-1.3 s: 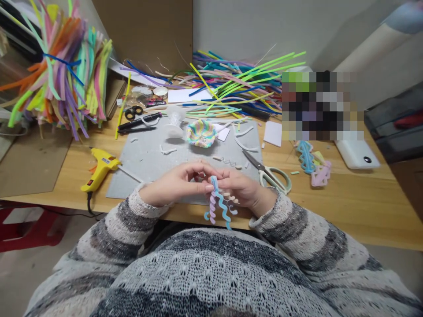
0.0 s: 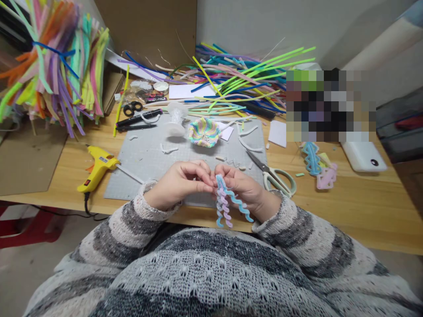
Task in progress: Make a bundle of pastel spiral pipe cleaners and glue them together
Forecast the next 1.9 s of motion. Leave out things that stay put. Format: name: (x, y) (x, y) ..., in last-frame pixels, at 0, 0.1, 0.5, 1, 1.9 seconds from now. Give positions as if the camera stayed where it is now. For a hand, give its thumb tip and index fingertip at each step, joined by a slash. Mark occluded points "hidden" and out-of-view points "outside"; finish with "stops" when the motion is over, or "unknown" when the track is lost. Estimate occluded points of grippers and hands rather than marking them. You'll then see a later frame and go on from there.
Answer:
bundle of pastel spiral pipe cleaners: (227, 199) (227, 199) (226, 200) (225, 205) (215, 202)
left hand: (216, 190)/(212, 188) (215, 186)/(213, 186) (218, 190)/(221, 179) (219, 193)/(219, 188) (209, 196)/(207, 191)
right hand: (222, 181)/(221, 180) (222, 180)/(222, 179) (221, 182)/(218, 179) (220, 188)/(214, 184) (228, 165)/(224, 167)

